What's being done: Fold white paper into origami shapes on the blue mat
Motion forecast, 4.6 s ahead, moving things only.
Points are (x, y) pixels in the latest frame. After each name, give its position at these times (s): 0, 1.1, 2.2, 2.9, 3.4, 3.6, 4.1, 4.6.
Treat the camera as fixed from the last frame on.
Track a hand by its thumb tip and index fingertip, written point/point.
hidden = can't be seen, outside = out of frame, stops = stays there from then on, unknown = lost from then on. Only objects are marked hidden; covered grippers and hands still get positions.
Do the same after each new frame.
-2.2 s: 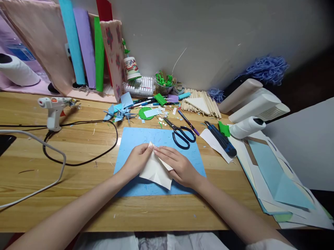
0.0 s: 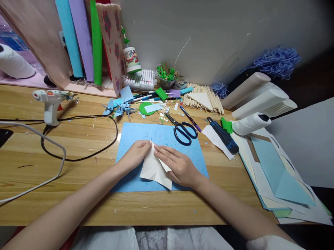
white creased origami paper: (156, 167) (154, 169) (154, 168) (155, 165) (162, 172) (163, 177) (163, 181) (163, 170)
left hand: (155, 144)/(154, 152) (156, 142)/(153, 153) (154, 141)/(159, 148) (151, 140)/(157, 146) (164, 157)/(160, 157) (167, 159)/(162, 159) (168, 162)/(164, 160) (162, 157)/(164, 154)
right hand: (167, 167)/(154, 153) (165, 170)/(154, 154) (168, 169)/(155, 155) (169, 162)/(156, 151) (167, 156)/(165, 158) (166, 157)/(166, 162) (166, 157)/(169, 167) (168, 151)/(167, 159)

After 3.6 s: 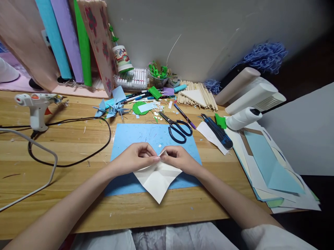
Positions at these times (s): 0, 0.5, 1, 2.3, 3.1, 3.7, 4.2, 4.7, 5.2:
white creased origami paper: (158, 177) (158, 181) (158, 170) (159, 176) stops
left hand: (161, 159)/(156, 159) (162, 162)/(158, 160) (156, 157)/(159, 153) (159, 157)/(159, 160) (161, 158)/(155, 163) (161, 159)/(158, 165) (160, 152)/(158, 155) (159, 152)/(159, 156) (161, 155)/(160, 158)
right hand: (161, 157)/(161, 161) (160, 157)/(164, 167) (162, 151)/(162, 159) (161, 153)/(167, 162) (161, 152)/(160, 155) (163, 148)/(164, 157) (162, 150)/(163, 156) (161, 151)/(161, 158) (160, 151)/(159, 154)

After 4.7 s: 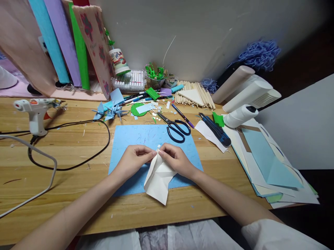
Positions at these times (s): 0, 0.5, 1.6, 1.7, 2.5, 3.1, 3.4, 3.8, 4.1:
white creased origami paper: (160, 177) (159, 178) (162, 179) (162, 180) (157, 160) (155, 161) (156, 161) (153, 168) (153, 172)
left hand: (158, 152)/(158, 156) (159, 155)/(159, 158) (161, 163)/(154, 176) (161, 165)/(155, 177) (156, 153)/(155, 155) (154, 150)/(153, 155) (152, 146)/(156, 151) (157, 151)/(158, 155) (159, 153)/(158, 159)
right hand: (159, 151)/(160, 158) (159, 152)/(158, 154) (160, 154)/(163, 156) (160, 154)/(163, 157) (168, 143)/(172, 148) (167, 149)/(169, 152) (167, 148)/(169, 151) (161, 162)/(156, 155) (164, 161)/(158, 161)

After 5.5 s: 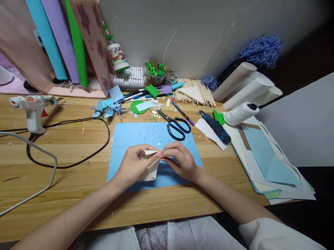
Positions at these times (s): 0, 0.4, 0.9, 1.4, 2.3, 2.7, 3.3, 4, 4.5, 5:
white creased origami paper: (150, 166) (149, 162) (149, 166) (150, 166) (173, 164) (171, 163) (171, 168) (170, 164) (163, 154) (167, 147)
left hand: (163, 154)/(161, 156) (159, 149)/(160, 151) (155, 147)/(148, 156) (151, 145)/(146, 152) (160, 155)/(162, 154) (159, 155)/(161, 157) (154, 163)/(160, 164) (161, 157)/(158, 158) (162, 154)/(164, 155) (160, 151)/(159, 151)
right hand: (163, 158)/(160, 157) (165, 151)/(164, 153) (161, 164)/(155, 157) (167, 154)/(158, 152) (164, 152)/(162, 149) (165, 151)/(162, 148) (170, 154)/(162, 154) (171, 149)/(160, 148) (168, 156)/(164, 158) (164, 161)/(155, 161)

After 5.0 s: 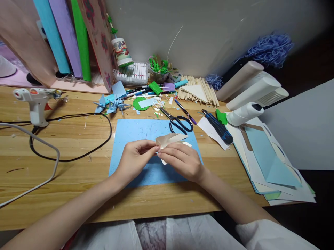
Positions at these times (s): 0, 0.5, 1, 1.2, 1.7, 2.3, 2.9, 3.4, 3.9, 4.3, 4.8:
white creased origami paper: (169, 144) (172, 144) (170, 144) (169, 144) (167, 144) (160, 145) (160, 143) (170, 148) (165, 152) (160, 154) (159, 159)
left hand: (162, 148)/(161, 148) (163, 154)/(165, 148) (159, 158)/(164, 152) (157, 157)/(163, 152) (157, 154)/(166, 148) (155, 153)/(163, 152) (150, 147)/(156, 149) (157, 141)/(157, 144) (157, 143)/(159, 152) (154, 137)/(155, 147) (150, 137)/(152, 147)
right hand: (166, 158)/(157, 157) (170, 150)/(168, 150) (169, 152)/(170, 152) (171, 151)/(173, 149) (173, 151)/(178, 144) (171, 151)/(169, 152) (172, 146)/(176, 149) (170, 139)/(172, 144) (165, 144)/(163, 138) (168, 150)/(157, 136) (166, 153)/(152, 142)

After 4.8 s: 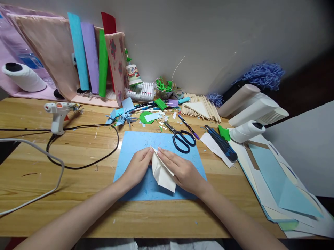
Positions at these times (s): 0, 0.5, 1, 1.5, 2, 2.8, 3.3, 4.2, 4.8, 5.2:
white creased origami paper: (163, 172) (162, 174) (158, 176) (157, 174) (159, 175) (159, 173) (160, 172) (157, 176) (158, 176) (160, 171)
left hand: (156, 149)/(157, 159) (155, 150)/(157, 159) (156, 149)/(155, 158) (153, 147)/(153, 159) (157, 149)/(157, 159) (153, 149)/(159, 153) (159, 152)/(159, 158) (160, 153)/(157, 161) (157, 150)/(158, 159) (152, 149)/(156, 155)
right hand: (170, 166)/(157, 154) (169, 168)/(155, 156) (169, 172)/(154, 159) (170, 170)/(155, 158) (168, 170)/(155, 159) (168, 169)/(156, 157) (168, 168)/(156, 155) (164, 172)/(154, 159) (164, 172)/(154, 157) (168, 162)/(159, 155)

